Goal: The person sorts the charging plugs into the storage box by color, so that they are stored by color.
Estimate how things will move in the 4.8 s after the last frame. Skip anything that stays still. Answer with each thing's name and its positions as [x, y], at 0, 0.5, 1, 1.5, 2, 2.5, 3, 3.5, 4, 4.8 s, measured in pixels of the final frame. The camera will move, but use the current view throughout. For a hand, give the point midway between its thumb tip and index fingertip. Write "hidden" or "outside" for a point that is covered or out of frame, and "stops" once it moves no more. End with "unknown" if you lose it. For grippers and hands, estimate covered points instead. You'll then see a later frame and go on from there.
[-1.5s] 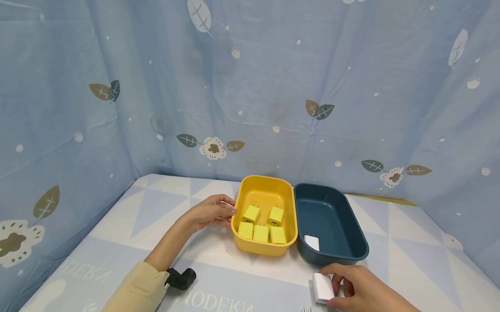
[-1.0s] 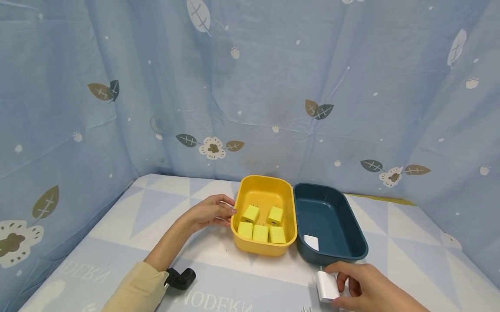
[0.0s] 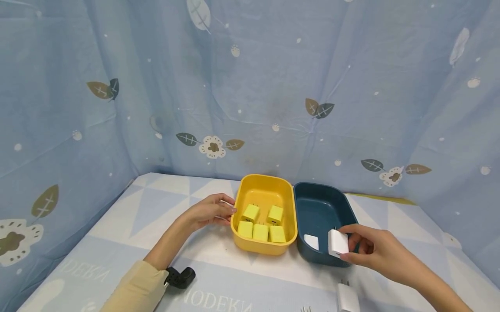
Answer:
right hand: [339, 245] [335, 240] [332, 241] [331, 242] [329, 245] [327, 242] [333, 244] [336, 261] [342, 291] [346, 302]

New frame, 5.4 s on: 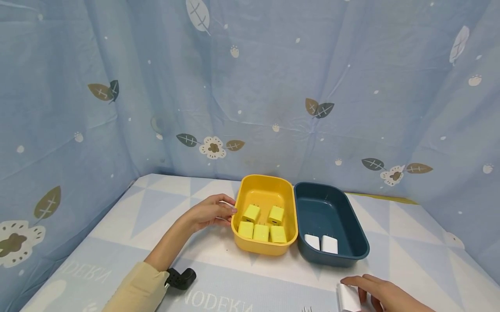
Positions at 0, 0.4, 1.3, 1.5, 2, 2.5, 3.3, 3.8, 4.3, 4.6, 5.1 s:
white charging plug: [348, 297] [348, 297] [347, 296] [348, 295] [354, 291] [361, 272] [357, 244] [355, 238] stops
right hand: [347, 303] [347, 302] [346, 296] [347, 295] [355, 292] [362, 277] [358, 247] [354, 241] [352, 242] stops

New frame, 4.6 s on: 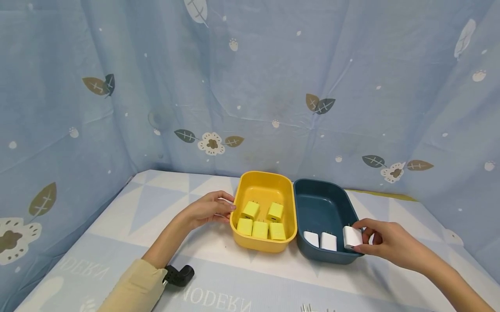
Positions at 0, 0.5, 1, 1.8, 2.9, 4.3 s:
white charging plug: [352, 237] [351, 237] [344, 243] stops
right hand: [351, 240] [349, 240] [349, 240] [346, 242] [329, 285] outside

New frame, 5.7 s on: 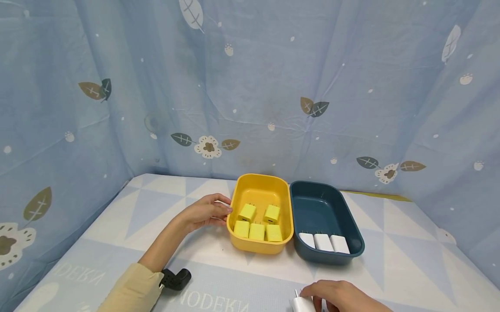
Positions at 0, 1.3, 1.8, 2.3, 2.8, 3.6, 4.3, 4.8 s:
white charging plug: [303, 304] [321, 272] [327, 253] [327, 238] [322, 228] [310, 221] [305, 218] [302, 221]
right hand: [306, 311] [320, 276] [327, 257] [328, 242] [323, 231] [309, 221] [304, 220] [305, 221]

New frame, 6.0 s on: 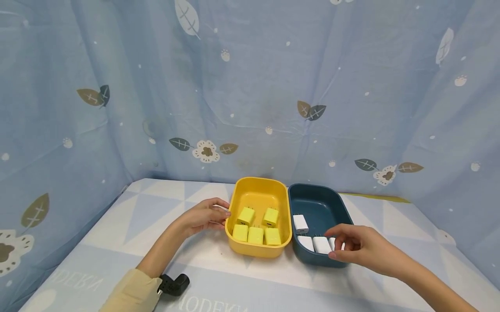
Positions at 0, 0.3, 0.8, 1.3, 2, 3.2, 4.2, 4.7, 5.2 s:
white charging plug: hidden hidden hidden hidden hidden [312, 304] [316, 297] [324, 269] [328, 239]
right hand: [327, 248] [330, 264] [326, 295] outside outside outside [311, 302] [318, 274] [324, 242]

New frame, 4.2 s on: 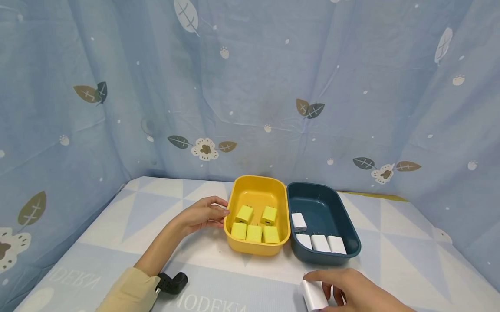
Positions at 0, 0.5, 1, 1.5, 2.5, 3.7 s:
white charging plug: [314, 295] [322, 267] [326, 237] [324, 221] [315, 220] [313, 222]
right hand: [309, 300] [316, 271] [322, 240] [320, 223] [312, 221] [328, 228]

